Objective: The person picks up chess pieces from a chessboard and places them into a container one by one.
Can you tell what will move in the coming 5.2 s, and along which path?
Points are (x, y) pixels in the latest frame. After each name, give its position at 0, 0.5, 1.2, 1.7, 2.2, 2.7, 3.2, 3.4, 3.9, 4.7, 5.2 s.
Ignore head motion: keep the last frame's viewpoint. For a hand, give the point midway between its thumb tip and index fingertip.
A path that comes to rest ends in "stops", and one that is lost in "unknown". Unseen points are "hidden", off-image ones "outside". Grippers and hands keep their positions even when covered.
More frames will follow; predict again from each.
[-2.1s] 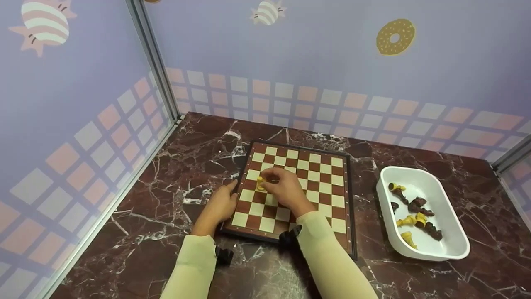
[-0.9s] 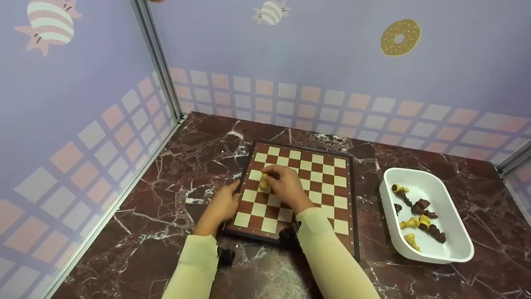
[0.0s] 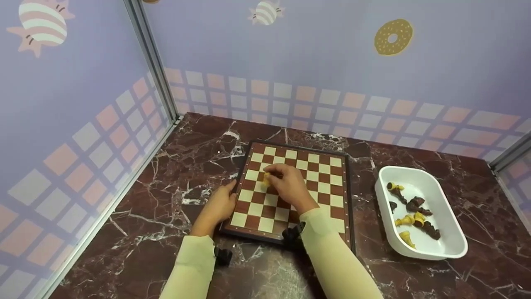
yellow chess piece: (267, 179) (271, 178) (279, 178) (286, 179) (295, 180) (303, 181) (311, 183) (313, 183) (318, 181) (330, 178) (341, 176)
right hand: (261, 170) (266, 169) (273, 169) (281, 170) (291, 171) (300, 171) (309, 172) (311, 172) (317, 171) (329, 168) (340, 166)

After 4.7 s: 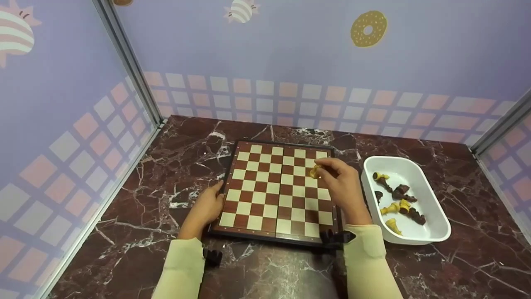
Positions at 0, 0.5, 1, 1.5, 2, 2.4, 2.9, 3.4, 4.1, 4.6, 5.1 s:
yellow chess piece: (314, 172) (325, 170) (336, 168) (345, 166) (359, 165) (369, 165) (379, 167) (389, 171) (393, 177) (381, 194) (381, 194)
right hand: (313, 162) (323, 159) (336, 158) (345, 156) (359, 154) (370, 155) (379, 156) (388, 161) (391, 165) stops

